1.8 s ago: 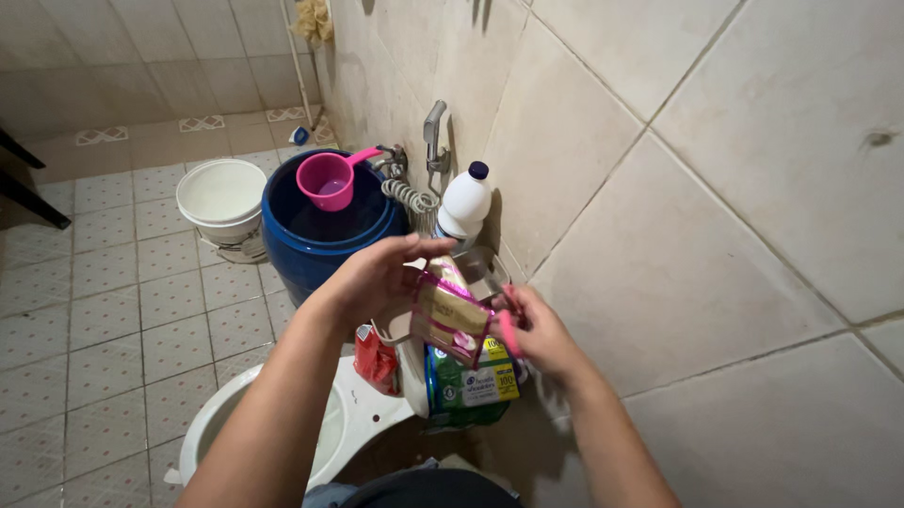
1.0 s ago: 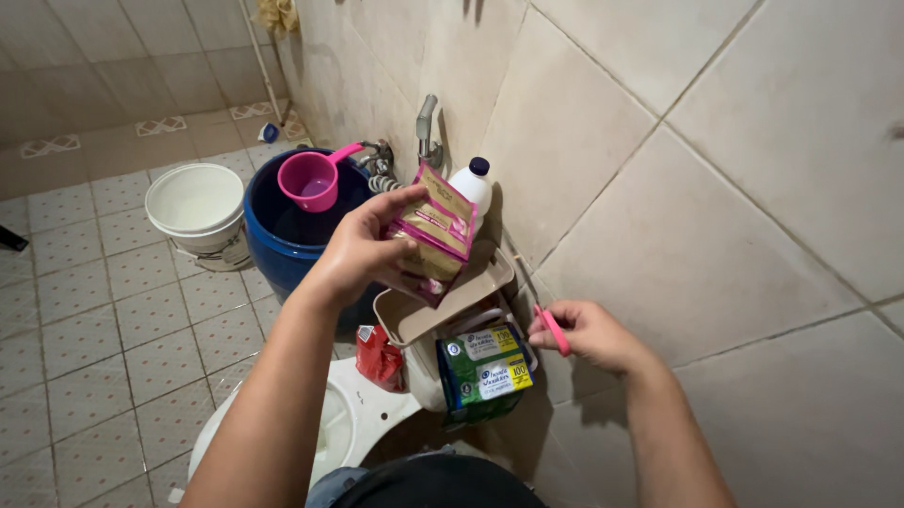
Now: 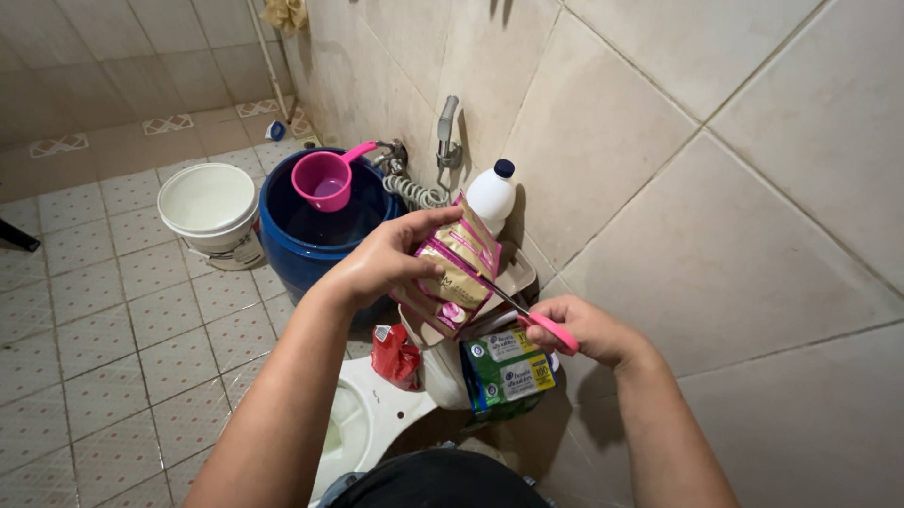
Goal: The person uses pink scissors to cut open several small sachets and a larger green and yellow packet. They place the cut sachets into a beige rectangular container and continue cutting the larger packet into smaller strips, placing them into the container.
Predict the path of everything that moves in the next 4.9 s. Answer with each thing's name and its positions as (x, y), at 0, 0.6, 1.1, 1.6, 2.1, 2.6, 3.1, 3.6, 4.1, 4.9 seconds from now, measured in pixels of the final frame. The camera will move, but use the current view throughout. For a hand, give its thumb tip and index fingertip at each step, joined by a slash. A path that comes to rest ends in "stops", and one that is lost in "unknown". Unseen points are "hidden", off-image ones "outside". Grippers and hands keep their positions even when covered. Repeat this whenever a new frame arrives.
pink scissors: (525, 313) (523, 318) (517, 316) (512, 315) (519, 301) (461, 274) (435, 275) (448, 270) (533, 286) (585, 283)
gold and pink sachets: (458, 265) (474, 280) (483, 282) (481, 281) (469, 280) (438, 280) (415, 295) (420, 293) (435, 284) (435, 284)
green and yellow shampoo sachet strip: (506, 370) (506, 370) (506, 370) (506, 370) (506, 370) (506, 370) (506, 370) (506, 370) (506, 370) (534, 355)
left hand: (439, 272)/(463, 212) (446, 265)/(467, 221) (458, 270)/(481, 229) (457, 268)/(476, 228) (442, 262)/(449, 258) (426, 282)/(426, 267) (399, 314)/(401, 290) (401, 309)/(399, 290) (474, 332)/(478, 311) (525, 322)/(548, 312)
right hand: (528, 331)/(533, 341) (519, 335)/(523, 341) (507, 326)/(513, 338) (504, 332)/(513, 339) (505, 304)/(508, 311) (457, 287)/(457, 268) (451, 290)/(449, 267) (454, 283)/(457, 260) (515, 302)/(529, 285) (565, 309)/(588, 282)

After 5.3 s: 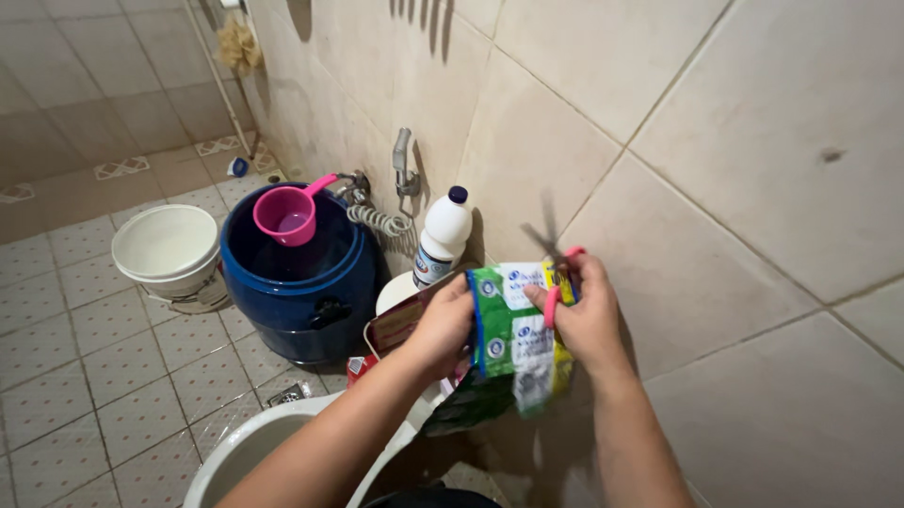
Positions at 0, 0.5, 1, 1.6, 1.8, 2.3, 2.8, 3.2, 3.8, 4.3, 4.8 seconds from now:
pink scissors: (557, 271) (541, 254) (511, 276) (546, 268) (569, 259) (611, 386) (610, 374) (587, 375) (584, 377) (576, 378) (553, 362)
green and yellow shampoo sachet strip: (514, 332) (486, 299) (458, 326) (529, 337) (528, 343) (503, 329) (499, 328) (494, 331) (497, 334) (496, 337) (491, 347)
left hand: (486, 290)/(501, 281) (412, 310)/(459, 299) (459, 307)/(453, 267) (517, 318)/(506, 273) (506, 313)/(506, 299) (487, 305)/(506, 265) (478, 302)/(496, 260) (474, 306)/(497, 262) (477, 310)/(500, 265) (482, 313)/(502, 270) (485, 322)/(506, 280)
right hand: (528, 290)/(559, 262) (515, 277)/(523, 244) (496, 287)/(503, 246) (532, 294)/(529, 263) (549, 279)/(556, 257) (597, 405)/(608, 403) (600, 398)/(616, 396) (577, 396)/(591, 395) (563, 389)/(581, 390) (548, 385)/(562, 385) (536, 383)/(560, 380)

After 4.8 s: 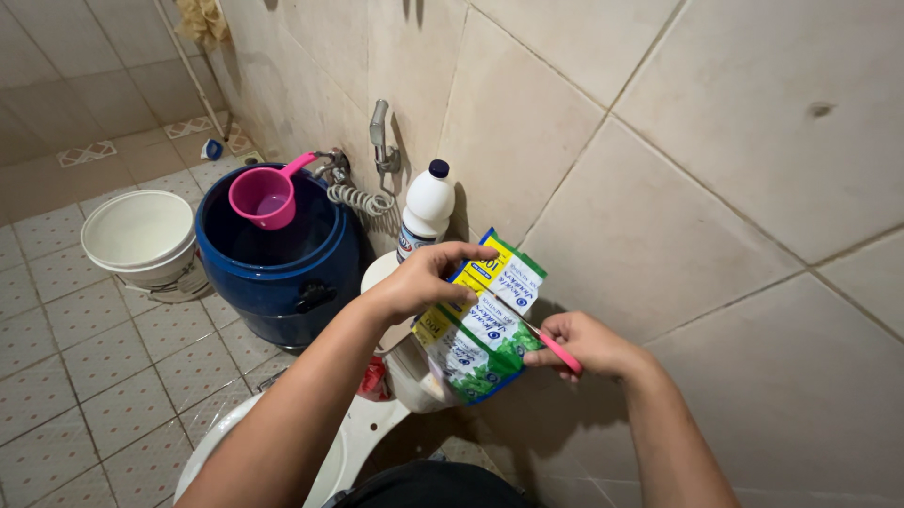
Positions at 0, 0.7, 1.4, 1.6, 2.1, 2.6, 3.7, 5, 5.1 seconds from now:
pink scissors: (542, 337) (529, 332) (519, 339) (531, 338) (543, 294) (517, 276) (506, 350) (511, 338) (513, 310)
green and yellow shampoo sachet strip: (480, 325) (477, 330) (467, 348) (468, 344) (478, 360) (459, 354) (453, 368) (463, 378) (465, 375)
small green and yellow shampoo sachet piece: hidden hidden (510, 257) (495, 244) (503, 266) (471, 279) (475, 292) (473, 315) (468, 315)
left hand: (473, 300)/(493, 256) (474, 305)/(497, 261) (472, 309)/(486, 253) (469, 300)/(473, 244) (472, 320)/(483, 274) (446, 300)/(429, 285) (457, 302)/(434, 285) (467, 320)/(456, 300) (462, 321)/(450, 301)
right hand: (527, 359)/(550, 355) (516, 357)/(526, 357) (506, 360)/(523, 362) (517, 354)/(523, 353) (520, 296)/(524, 296) (488, 286)/(496, 281) (500, 362)/(504, 377) (490, 343)/(500, 334) (487, 327)/(497, 318)

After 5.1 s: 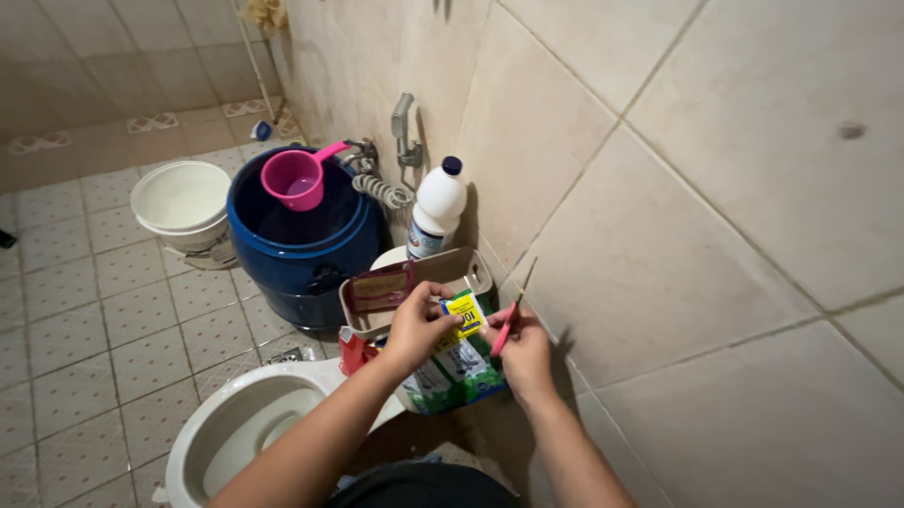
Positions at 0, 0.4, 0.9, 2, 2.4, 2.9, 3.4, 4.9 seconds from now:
pink scissors: (511, 315) (375, 264) (448, 276) (538, 260) (544, 256) (554, 244) (531, 281) (117, 452)
green and yellow shampoo sachet strip: (455, 374) (442, 365) (436, 372) (498, 320) (487, 319) (496, 309) (480, 338) (118, 427)
small green and yellow shampoo sachet piece: (465, 315) (350, 346) (186, 391) stops
beige rectangular container: (414, 286) (414, 286) (414, 286) (409, 281) (406, 276) (350, 328) hidden (177, 422)
left hand: (458, 320)/(449, 298) (418, 320)/(408, 313) (420, 318)/(406, 308) (442, 294)/(452, 273) (436, 284)/(457, 259) (437, 304)/(437, 274) (391, 296)/(404, 268) (105, 450)/(116, 449)
right hand: (482, 329)/(495, 322) (392, 271)/(388, 255) (436, 307)/(438, 282) (542, 274)/(554, 253) (532, 274)/(537, 262) (536, 263)/(547, 249) (514, 291)/(522, 278) (112, 475)/(116, 458)

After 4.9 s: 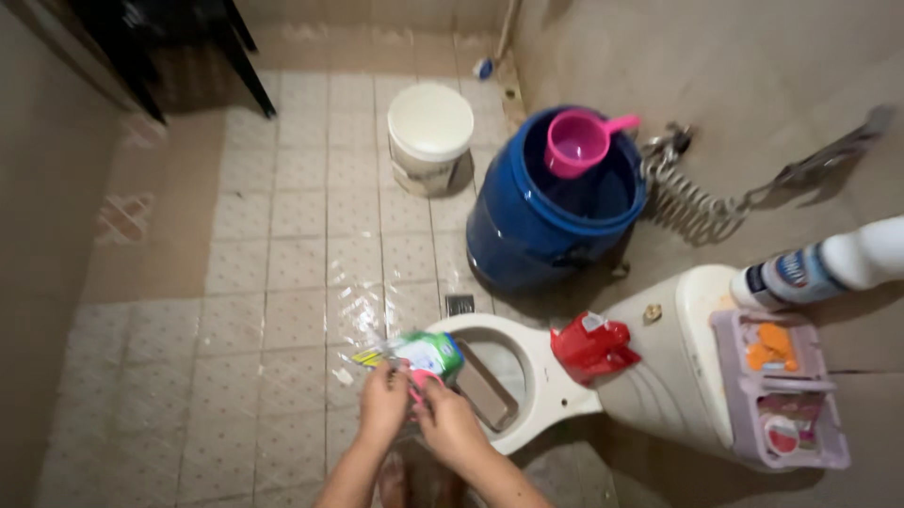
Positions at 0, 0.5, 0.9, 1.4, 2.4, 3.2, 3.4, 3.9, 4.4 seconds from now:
pink scissors: (415, 380) (399, 369) (404, 373) (419, 388) (410, 393) (414, 388) (414, 387) (410, 389) (407, 377)
gold and pink sachets: (748, 364) (748, 364) (748, 364) (748, 364) (492, 395) (475, 402) (478, 403) (514, 387) (505, 401)
green and yellow shampoo sachet strip: (421, 356) (388, 370) (409, 366) (394, 353) (389, 346) (387, 341) (387, 340) (379, 346) (378, 339)
beige rectangular container: (483, 387) (488, 366) (466, 392) (443, 374) (429, 373) (432, 368) (431, 366) (426, 367) (422, 352)
left hand: (402, 370)/(402, 368) (406, 363)/(399, 372) (410, 362)/(401, 372) (428, 357)/(408, 372) (414, 359)/(400, 365) (413, 354)/(403, 358) (414, 353)/(403, 358) (407, 356)/(397, 360) (401, 344)/(393, 351)
right hand: (420, 407)/(422, 390) (499, 376)/(499, 368) (486, 399)/(486, 390) (457, 385)/(462, 373) (489, 387)/(489, 386) (466, 420)/(469, 412) (478, 414)/(477, 413) (510, 391)/(510, 390) (503, 399)/(511, 408)

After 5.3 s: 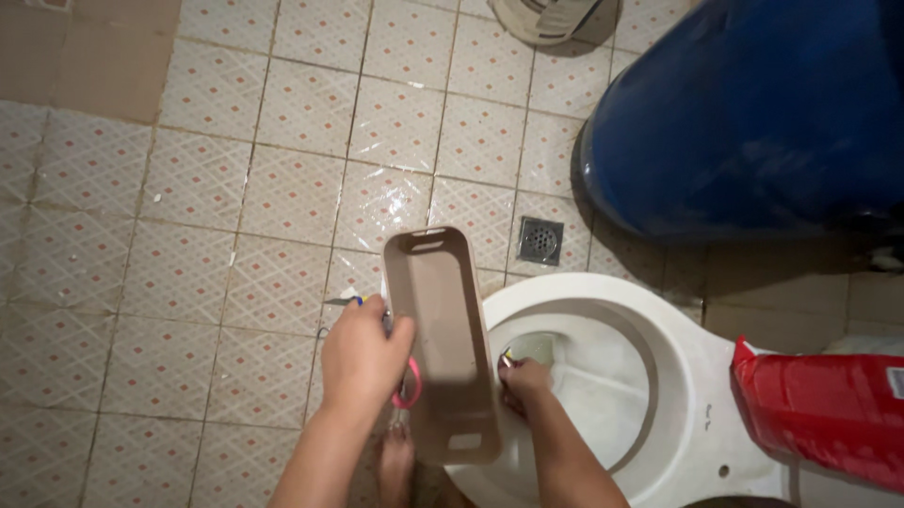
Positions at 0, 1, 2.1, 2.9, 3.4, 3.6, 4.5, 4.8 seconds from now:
pink scissors: (407, 378) (412, 386) (285, 156) outside outside outside outside outside
gold and pink sachets: (507, 370) (512, 374) (637, 69) outside outside outside outside outside
green and yellow shampoo sachet strip: (359, 301) (362, 308) (281, 241) outside outside outside outside outside
small green and yellow shampoo sachet piece: hidden (525, 345) outside hidden hidden hidden outside outside
beige rectangular container: (441, 344) (445, 350) (361, 68) outside outside outside outside outside
left hand: (404, 319)/(383, 322) (407, 324)/(387, 327) (234, 17)/(227, 45) outside outside unknown
right hand: (503, 372)/(506, 373) (523, 343)/(526, 341) outside unknown

